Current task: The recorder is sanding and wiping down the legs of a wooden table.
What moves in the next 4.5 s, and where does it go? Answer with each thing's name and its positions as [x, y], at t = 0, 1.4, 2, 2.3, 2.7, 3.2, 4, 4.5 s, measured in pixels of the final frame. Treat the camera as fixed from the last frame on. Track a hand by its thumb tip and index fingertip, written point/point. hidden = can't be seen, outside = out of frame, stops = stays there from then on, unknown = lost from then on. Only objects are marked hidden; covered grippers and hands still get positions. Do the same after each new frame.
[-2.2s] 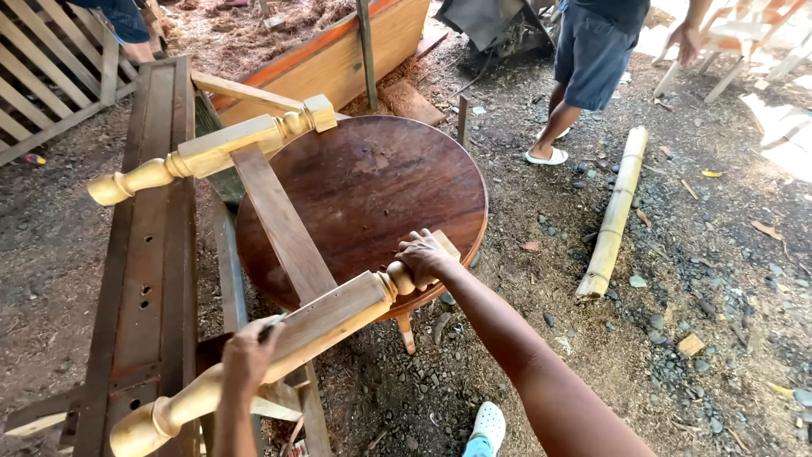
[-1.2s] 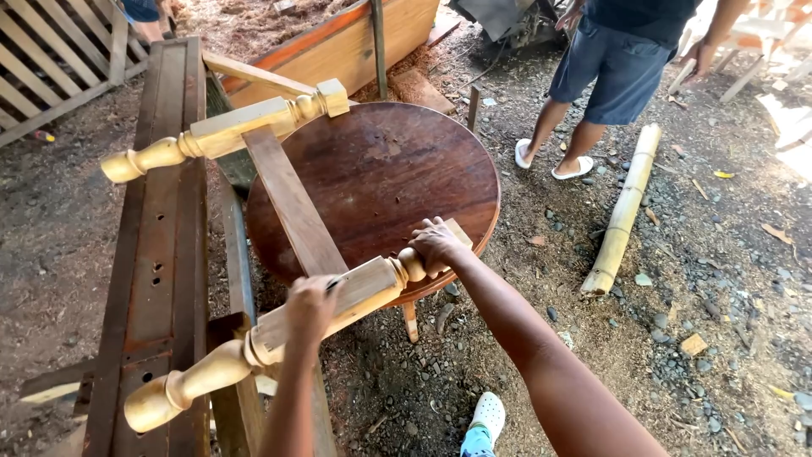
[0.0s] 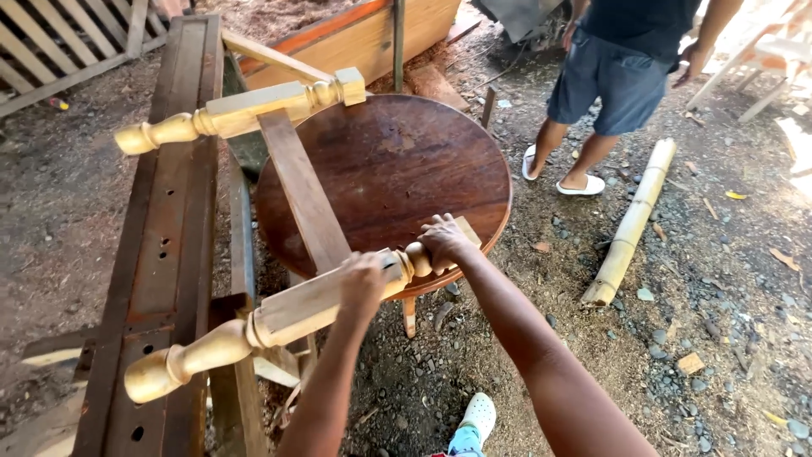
pair of turned wooden table legs joined by a crossbar: [302, 190] [313, 191] [305, 195] [302, 197] [301, 197] [307, 194] [310, 197] [331, 184]
small gray sanding sponge: [368, 263] [322, 291] [395, 265] [275, 320] [369, 284] [268, 316] [293, 309] [442, 245]
left hand: [393, 264]/[384, 260] [327, 302]/[322, 280] [426, 276]/[408, 253] [300, 318]/[278, 299] [399, 292]/[380, 269] [281, 318]/[264, 302] [311, 306]/[286, 295] [464, 249]/[450, 229]
right hand: [439, 268]/[425, 247] [446, 267]/[433, 247] [440, 270]/[425, 249] [439, 269]/[427, 250] [439, 270]/[426, 249] [442, 268]/[429, 247] [465, 241]/[457, 222] [483, 213]/[453, 213]

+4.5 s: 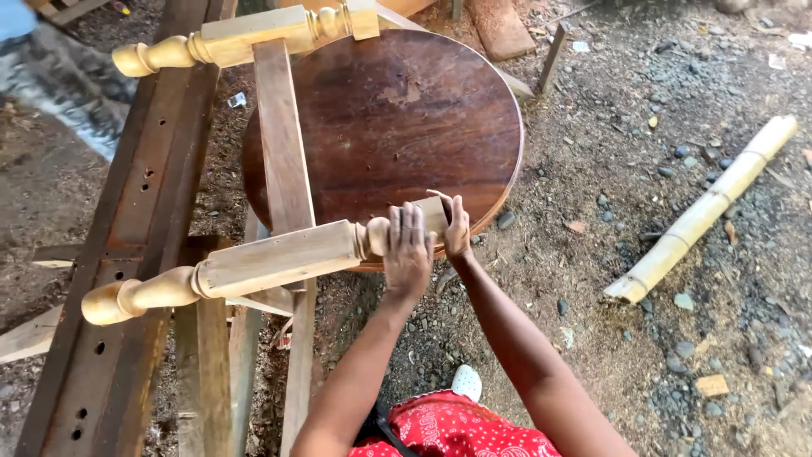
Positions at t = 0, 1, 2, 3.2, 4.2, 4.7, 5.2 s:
small gray sanding sponge: [409, 222] [436, 208] [423, 204] [419, 204] [410, 201] [399, 196] [399, 207]
left hand: [434, 230]/[420, 206] [452, 220]/[440, 196] [438, 214]/[427, 193] [431, 214]/[420, 193] [422, 208]/[412, 189] [414, 203]/[405, 187] [415, 213]/[407, 194]

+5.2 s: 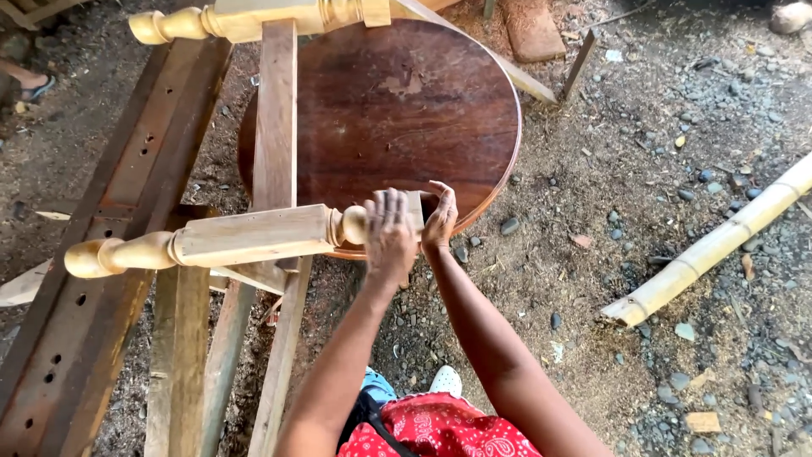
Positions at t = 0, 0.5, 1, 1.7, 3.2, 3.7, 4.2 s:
pair of turned wooden table legs joined by a crossbar: [277, 119] [269, 124] [262, 125] [249, 133] [255, 141] stops
small gray sanding sponge: [393, 208] [407, 220] [383, 222] [212, 253] [220, 265] [300, 251] [209, 257]
left hand: [409, 216]/[404, 195] [434, 233]/[427, 209] [396, 230]/[394, 206] [241, 256]/[234, 235] [220, 283]/[232, 277] [307, 268]/[314, 258] [222, 275]/[230, 265]
right hand: [450, 189]/[430, 180] [446, 190]/[427, 185] [432, 180]/[412, 183] [365, 214]/[381, 223] [368, 211]/[381, 220] [370, 210]/[383, 224] [375, 211]/[388, 223]

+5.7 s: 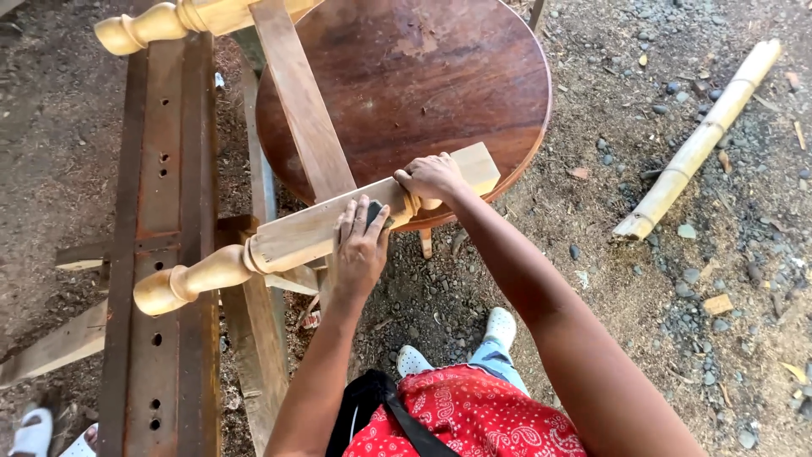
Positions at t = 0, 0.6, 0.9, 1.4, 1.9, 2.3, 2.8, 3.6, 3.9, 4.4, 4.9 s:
pair of turned wooden table legs joined by a crossbar: [302, 104] [309, 109] [326, 100] [341, 89] [341, 82] [340, 83] [344, 88] [342, 100] [342, 99] [342, 95] [354, 86]
small gray sanding sponge: [372, 215] [388, 202] [388, 197] [378, 172] [378, 174] [378, 176] [377, 177] [376, 178] [399, 209] [406, 196] hidden
left hand: [387, 228]/[386, 208] [377, 194]/[376, 180] [400, 197]/[375, 184] [394, 183]/[392, 177] [383, 180]/[375, 179] [396, 179]/[387, 187] [378, 189]/[376, 188] [396, 178]/[387, 182] [412, 201]/[406, 190] [418, 189]/[413, 183] [389, 184]/[383, 189]
right hand: [399, 173]/[410, 188] [440, 157]/[448, 168] [436, 162]/[448, 169] [441, 159]/[451, 167] [447, 155]/[453, 165] [444, 155]/[452, 164] [449, 154]/[454, 162] [448, 157]/[456, 166] [448, 158]/[456, 167] [449, 155]/[456, 165] [452, 150]/[461, 161]

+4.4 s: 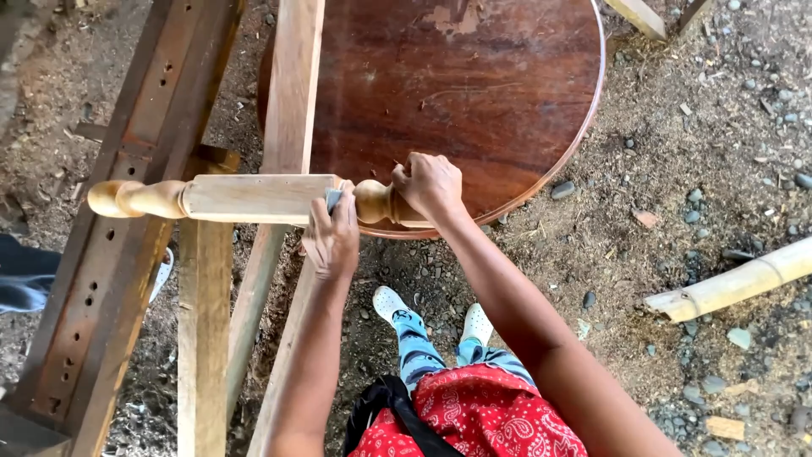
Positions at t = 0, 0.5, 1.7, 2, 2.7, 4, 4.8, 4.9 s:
pair of turned wooden table legs joined by a crossbar: [293, 74] [303, 70] [308, 63] [302, 62] [302, 71] [294, 76] [291, 81] [291, 82]
small gray sanding sponge: [334, 199] hidden hidden hidden [335, 158] [335, 169] [337, 216] [334, 202]
left hand: [351, 196]/[348, 188] [347, 173]/[341, 176] [357, 170]/[355, 166] [350, 174]/[346, 171] [355, 169]/[351, 174] [351, 171]/[352, 171] [350, 210]/[348, 208] [349, 196]/[347, 200]

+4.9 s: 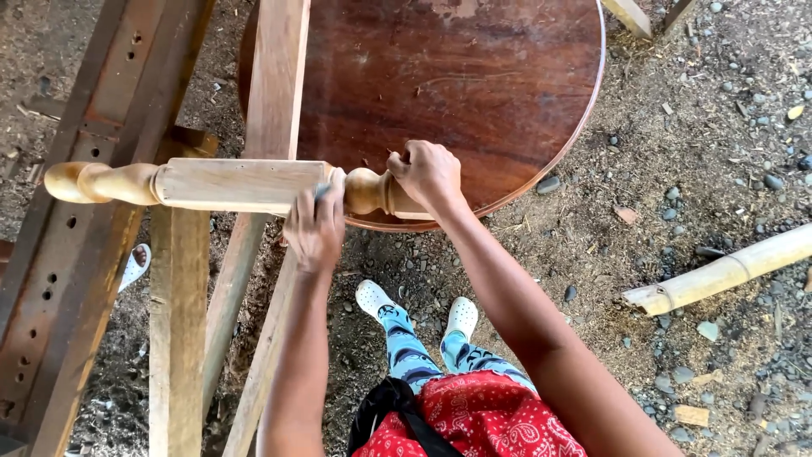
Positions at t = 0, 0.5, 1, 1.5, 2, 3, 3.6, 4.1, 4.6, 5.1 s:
pair of turned wooden table legs joined by a crossbar: [278, 63] [283, 61] [282, 60] [267, 53] [225, 79] outside [17, 103] [19, 106] [78, 69] [63, 82]
small gray sanding sponge: [322, 192] [326, 166] [315, 268] [299, 262] [226, 264] outside [87, 168] [91, 220] [107, 182] [121, 147]
left hand: [338, 186]/[335, 190] [346, 164]/[339, 174] [313, 253]/[303, 249] [288, 246]/[289, 250] [191, 263]/[202, 253] outside [93, 140]/[62, 150] [99, 191]/[96, 204] [181, 91]/[154, 73] [128, 118]/[114, 141]
right hand: [392, 158]/[407, 172] [396, 157]/[410, 170] [406, 230]/[410, 167] [399, 230]/[400, 183] [349, 278]/[349, 230] [224, 164]/outside [237, 254]/[278, 179] [237, 265]/[285, 197] [256, 270]/[289, 208] [253, 272]/[289, 207]

